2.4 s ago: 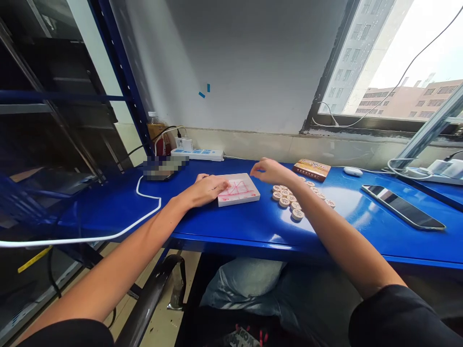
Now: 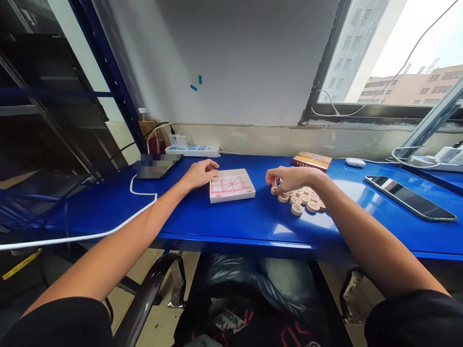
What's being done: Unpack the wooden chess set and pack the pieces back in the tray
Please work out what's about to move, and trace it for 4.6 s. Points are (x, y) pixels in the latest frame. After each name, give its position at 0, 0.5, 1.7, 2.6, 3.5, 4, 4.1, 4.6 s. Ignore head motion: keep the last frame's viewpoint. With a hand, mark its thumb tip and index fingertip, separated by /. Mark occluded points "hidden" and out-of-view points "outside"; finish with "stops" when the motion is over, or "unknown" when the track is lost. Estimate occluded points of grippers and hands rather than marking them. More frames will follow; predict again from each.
round wooden piece with black character: (275, 189) (226, 172) (228, 177) stops
round wooden piece with black character: hidden hidden (282, 179) (237, 174) hidden hidden hidden (237, 176)
round wooden piece with black character: hidden hidden hidden hidden hidden (284, 175) (284, 175) (270, 173)
left hand: (216, 173)/(219, 169) (217, 177)/(220, 172) (225, 176)/(222, 173) (225, 173)/(224, 174) (226, 179)/(232, 174) (228, 179)/(231, 175) (229, 179)/(231, 175) (227, 181)/(230, 170)
right hand: (277, 193)/(271, 185) (232, 173)/(225, 165) (281, 181)/(283, 175) (237, 174)/(235, 176) (236, 184)/(233, 182) (285, 179)/(286, 174) (285, 180)/(284, 175) (271, 176)/(266, 173)

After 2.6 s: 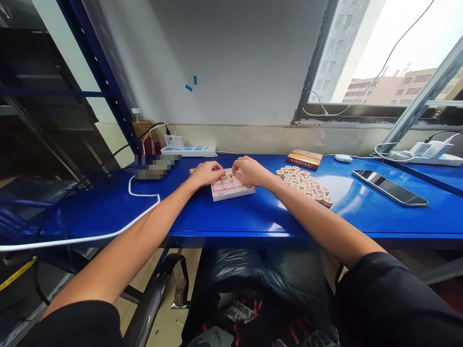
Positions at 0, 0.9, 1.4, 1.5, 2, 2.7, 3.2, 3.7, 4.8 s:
round wooden piece with black character: hidden hidden (280, 172) (280, 172) (267, 170) (239, 175) (246, 170) stops
round wooden piece with black character: hidden hidden hidden hidden hidden hidden hidden (278, 175) (225, 178)
left hand: (224, 172)/(223, 173) (225, 178)/(231, 173) (227, 178)/(229, 174) (227, 178)/(229, 174) (226, 179)/(228, 169) (226, 180)/(226, 172) (213, 164)/(216, 169) (227, 164)/(229, 173) (226, 167)/(228, 172)
right hand: (236, 173)/(233, 175) (235, 182)/(232, 180) (281, 176)/(281, 171) (281, 177)/(280, 172) (268, 173)/(263, 171) (242, 175)/(240, 175) (267, 159)/(264, 160) (281, 171)/(272, 170) (228, 185)/(227, 186)

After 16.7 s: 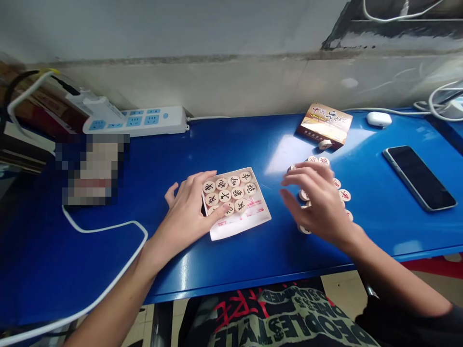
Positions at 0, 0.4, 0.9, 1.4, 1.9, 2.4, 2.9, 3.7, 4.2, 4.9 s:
round wooden piece with black character: hidden (308, 196) (254, 201) stops
round wooden piece with black character: hidden hidden hidden (307, 181) (266, 212) (224, 230) stops
round wooden piece with black character: (293, 169) (293, 169) (293, 169) (293, 169) (293, 169) (293, 169) (293, 169) (281, 188) (239, 222) (235, 221)
left hand: (223, 203)/(215, 175) (240, 198)/(240, 169) (235, 197)/(234, 174) (228, 190)/(225, 169) (223, 192)/(223, 171) (218, 194)/(222, 174) (222, 193)/(225, 178) (228, 201)/(227, 177) (225, 200)/(227, 177) (226, 181)/(225, 167)
right hand: (282, 193)/(280, 189) (305, 197)/(304, 193) (257, 206)/(251, 204) (308, 183)/(306, 177) (269, 214)/(263, 215) (217, 250)/(218, 243) (224, 257)/(218, 256) (278, 194)/(277, 192) (238, 237)/(238, 231) (304, 170)/(302, 157)

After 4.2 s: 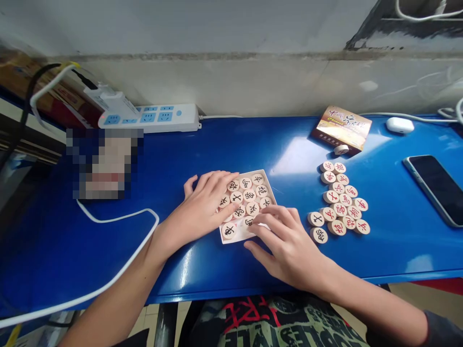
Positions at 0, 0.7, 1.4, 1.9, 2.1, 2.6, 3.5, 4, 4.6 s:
round wooden piece with black character: (316, 219) (316, 219) (320, 216) (274, 227) (259, 220) stops
round wooden piece with black character: (319, 234) (319, 234) (319, 234) (318, 234) (318, 234) (317, 234) (273, 214) (277, 222) (277, 222)
left hand: (237, 201)/(240, 177) (240, 181)/(238, 167) (234, 183)/(236, 173) (249, 203)/(243, 174) (249, 203)/(242, 174) (255, 215)/(244, 176) (257, 216)/(248, 174) (249, 196)/(241, 170) (241, 185)/(241, 168)
right hand: (250, 240)/(249, 233) (320, 174)/(318, 160) (312, 222)/(306, 217) (281, 229)/(273, 229) (263, 227)/(261, 228) (318, 237)/(315, 229) (277, 226)/(274, 227) (324, 166)/(327, 159) (283, 198)/(281, 198)

